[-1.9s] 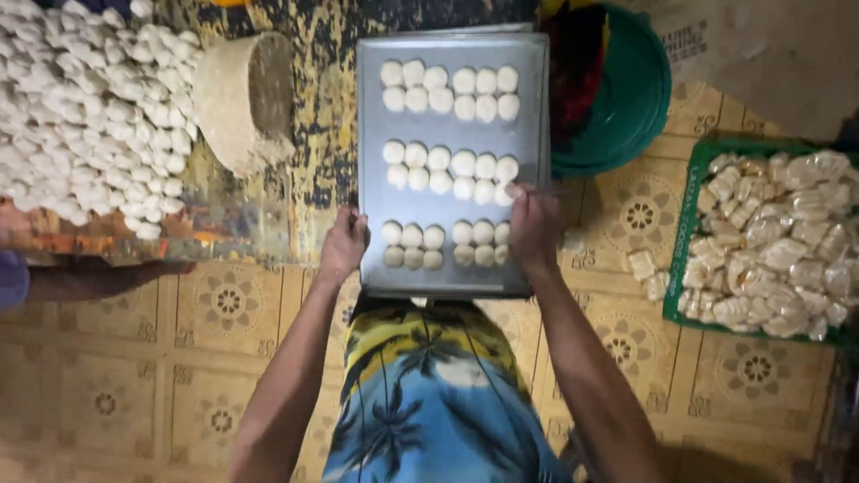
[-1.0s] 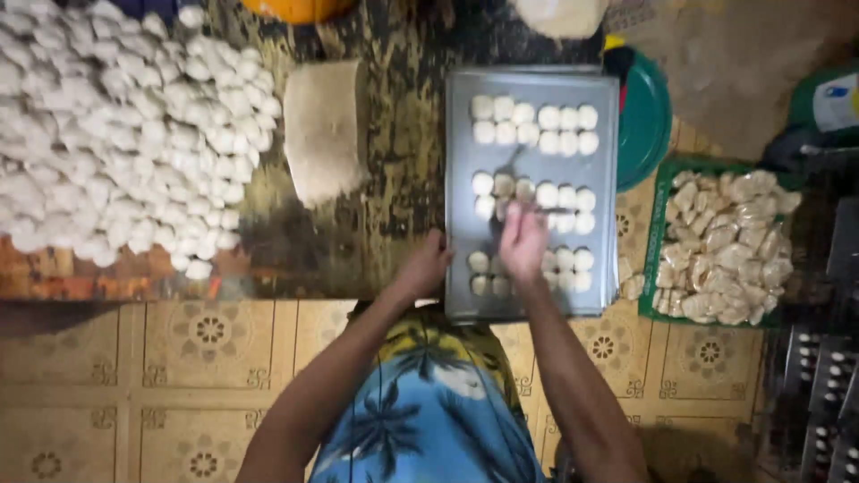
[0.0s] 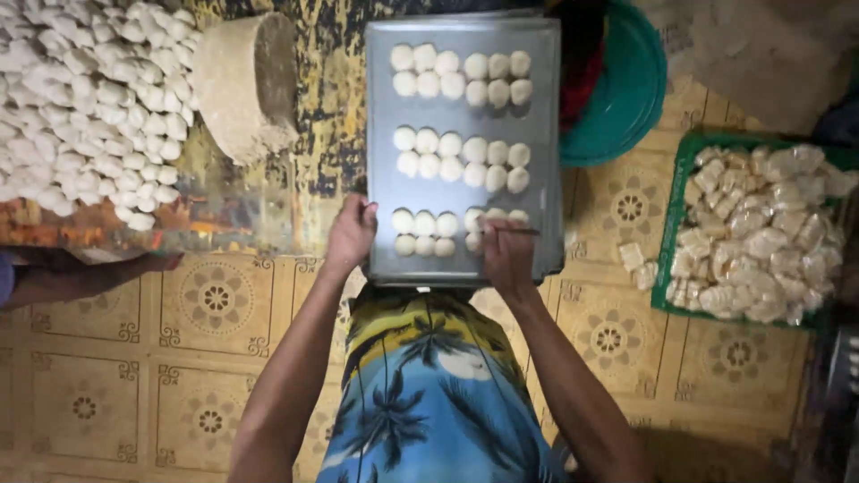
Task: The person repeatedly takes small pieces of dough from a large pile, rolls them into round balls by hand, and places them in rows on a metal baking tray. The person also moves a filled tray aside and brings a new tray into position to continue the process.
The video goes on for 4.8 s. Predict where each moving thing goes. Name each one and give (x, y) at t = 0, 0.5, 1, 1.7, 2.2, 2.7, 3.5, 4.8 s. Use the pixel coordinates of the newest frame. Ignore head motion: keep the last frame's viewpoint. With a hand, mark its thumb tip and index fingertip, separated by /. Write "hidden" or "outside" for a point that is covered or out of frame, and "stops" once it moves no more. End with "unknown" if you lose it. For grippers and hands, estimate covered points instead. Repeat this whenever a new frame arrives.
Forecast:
metal baking tray with rows of dough balls: (463, 150) (473, 151) (459, 154) (430, 138) (446, 151) outside outside hidden
metal fork: (514, 229) (550, 242) (503, 254) hidden hidden hidden (346, 25) (346, 55)
left hand: (377, 207)/(371, 208) (383, 206)/(376, 209) (371, 207)/(367, 211) (355, 236)/(349, 234) (331, 223)/(338, 204) outside outside (199, 201)/(206, 190)
right hand: (485, 225)/(483, 229) (541, 247)/(535, 249) (477, 250)/(473, 250) (367, 215)/(366, 225) (556, 193)/(560, 196) unknown

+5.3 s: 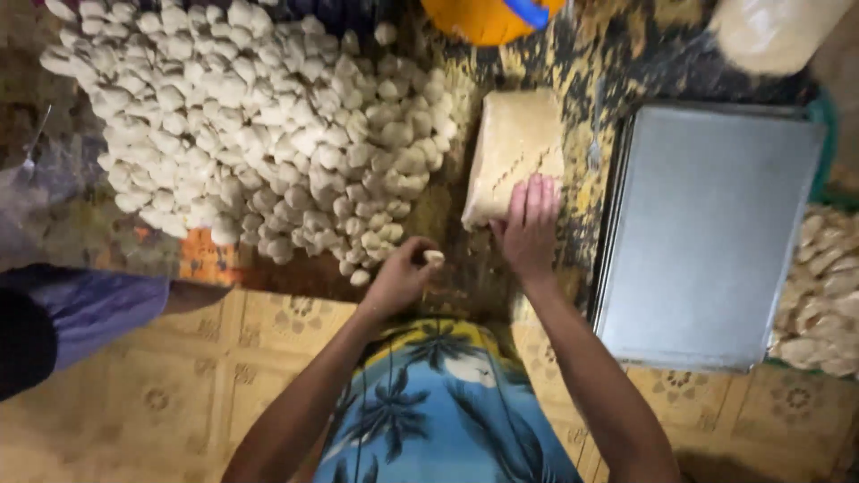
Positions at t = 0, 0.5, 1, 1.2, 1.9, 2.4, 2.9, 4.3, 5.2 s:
small white dough ball: (434, 258) (425, 254) hidden hidden hidden hidden (466, 290) (507, 260) (523, 274)
left hand: (447, 274)/(444, 251) (427, 267)/(423, 246) (471, 223)/(476, 172) (479, 218)/(481, 185) (476, 221)/(474, 176) (465, 244)/(446, 214) (472, 306)/(473, 276) (508, 278)/(515, 259) (530, 275)/(534, 266)
right hand: (488, 217)/(520, 179) (498, 226)/(529, 201) (519, 232)/(557, 196) (519, 225)/(555, 184) (509, 218)/(554, 199) (533, 261)/(551, 235) (528, 227)/(538, 228) (505, 276)/(510, 260) (533, 274)/(533, 271)

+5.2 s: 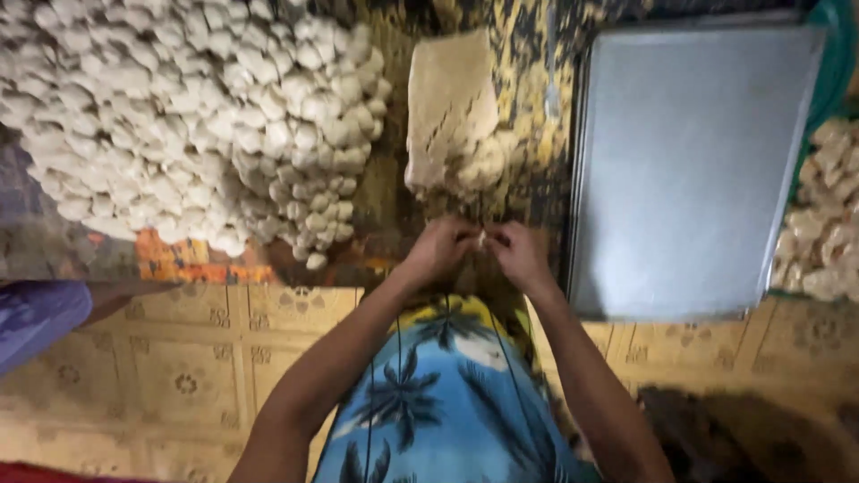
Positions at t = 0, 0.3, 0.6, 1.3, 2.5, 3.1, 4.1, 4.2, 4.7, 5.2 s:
small white dough ball: (481, 239) (482, 229) (467, 237) (635, 81) (642, 80) stops
small white dough ball: hidden hidden hidden hidden (402, 229) (394, 219) (477, 217) (485, 218) (477, 244) (481, 243)
left hand: (478, 241)/(483, 231) (473, 263)/(481, 223) (453, 216)/(459, 188) (389, 129)/(387, 110) (404, 225)/(402, 214) (387, 228)/(383, 203) (483, 229)/(487, 207) (484, 237)/(490, 210) (474, 245)/(485, 234) (463, 261)/(479, 228)
right hand: (486, 238)/(487, 235) (479, 242)/(480, 231) (466, 240)/(478, 226) (625, 102)/(638, 80) (484, 202)/(487, 199) (432, 242)/(436, 229) (487, 226)/(485, 211) (493, 225)/(491, 210) (480, 249)/(478, 241) (475, 252)/(478, 245)

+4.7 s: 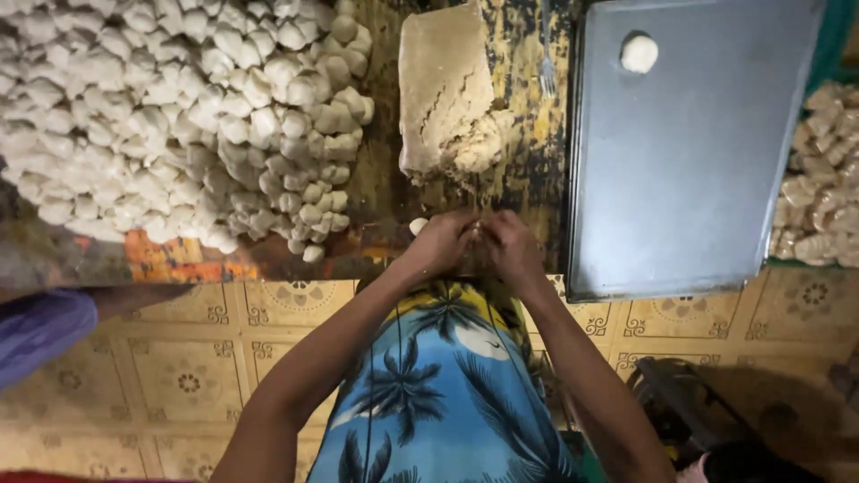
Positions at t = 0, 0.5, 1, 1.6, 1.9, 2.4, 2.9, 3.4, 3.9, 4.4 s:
small white dough ball: (476, 229) (480, 229) (606, 134) (636, 85) stops
small white dough ball: (419, 227) (419, 227) (435, 222) (446, 212) (424, 210) (448, 203) (463, 187) (459, 205) (490, 203) (491, 213)
left hand: (474, 231)/(485, 219) (464, 248)/(479, 213) (442, 228)/(441, 214) (451, 228)/(453, 198) (425, 222)/(429, 205) (446, 210)/(446, 198) (469, 191)/(466, 184) (460, 219)/(464, 192) (489, 219)/(499, 199) (494, 247)/(501, 204)
right hand: (480, 235)/(477, 226) (475, 239)/(478, 230) (619, 132)/(627, 119) (566, 158)/(576, 143) (474, 173)/(491, 153) (482, 184)/(489, 184) (478, 222)/(472, 199) (456, 220)/(462, 202) (491, 224)/(490, 203) (494, 221)/(496, 212)

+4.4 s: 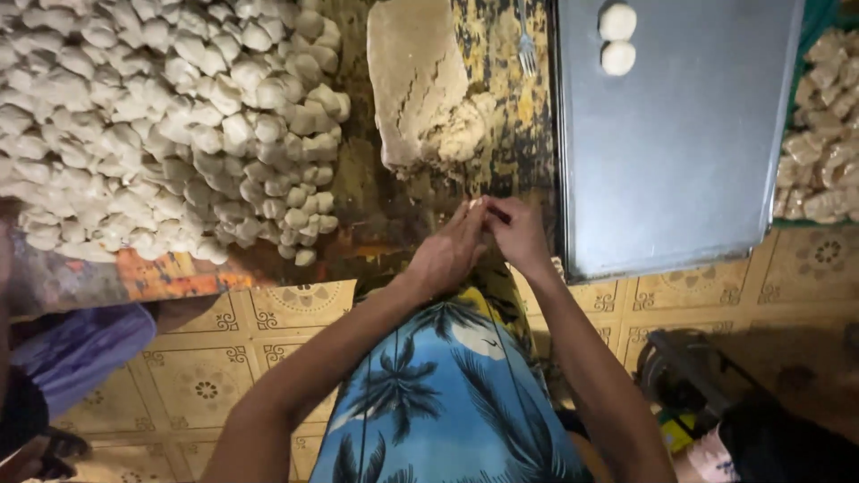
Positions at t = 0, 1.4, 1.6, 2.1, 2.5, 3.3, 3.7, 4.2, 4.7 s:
small white dough ball: (475, 205) (646, 22) stops
small white dough ball: hidden (292, 78) (342, 154) (427, 222) (460, 177) (454, 203) (473, 210) (478, 216) (594, 115)
left hand: (479, 241)/(482, 196) (295, 83)/(286, 77) (338, 167)/(320, 136) (420, 231)/(419, 220) (452, 188)/(453, 180) (448, 208)/(449, 191) (474, 207)/(478, 198) (471, 247)/(473, 196) (448, 219)/(460, 197)
right hand: (478, 214)/(480, 204) (477, 191)/(483, 181) (454, 169)/(464, 151) (455, 175)/(461, 177) (459, 204)/(454, 179) (457, 217)/(451, 199) (482, 211)/(481, 206) (477, 219)/(479, 210) (602, 116)/(613, 99)

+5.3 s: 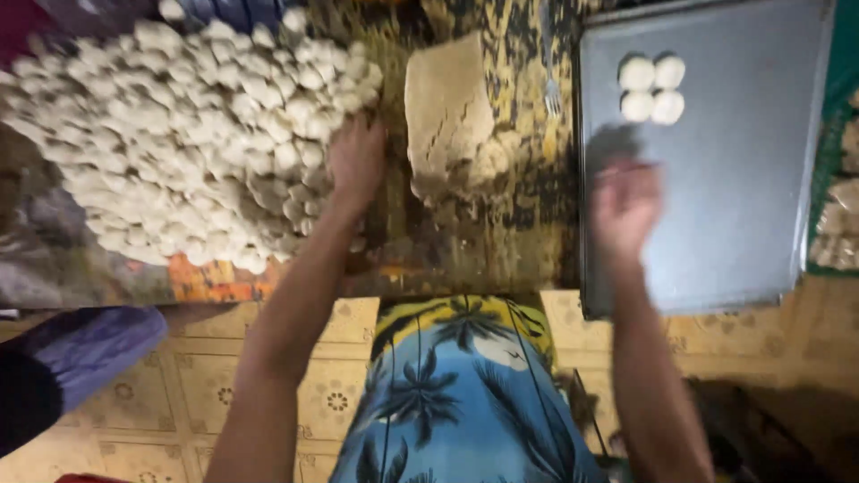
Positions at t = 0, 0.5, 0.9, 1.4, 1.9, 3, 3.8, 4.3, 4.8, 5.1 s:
small white dough ball: hidden (407, 261) (440, 256) (450, 244) (445, 237) (490, 236) (488, 244) (707, 66) (673, 86) (673, 86)
small white dough ball: hidden hidden hidden hidden hidden hidden hidden hidden (350, 90) (309, 148)
left hand: (381, 145)/(376, 133) (410, 280)/(416, 254) (443, 271)/(444, 249) (454, 253)/(453, 243) (446, 239)/(446, 223) (491, 243)/(495, 230) (478, 283)/(480, 272) (456, 229)/(465, 215) (345, 108)/(344, 96) (311, 159)/(289, 134)
right hand: (604, 180)/(607, 172) (476, 202)/(488, 195) (469, 218)/(483, 207) (467, 232)/(472, 231) (460, 245)/(461, 233) (498, 255)/(494, 238) (492, 244)/(498, 234) (676, 85)/(690, 82) (513, 221)/(513, 218) (459, 202)/(467, 206)

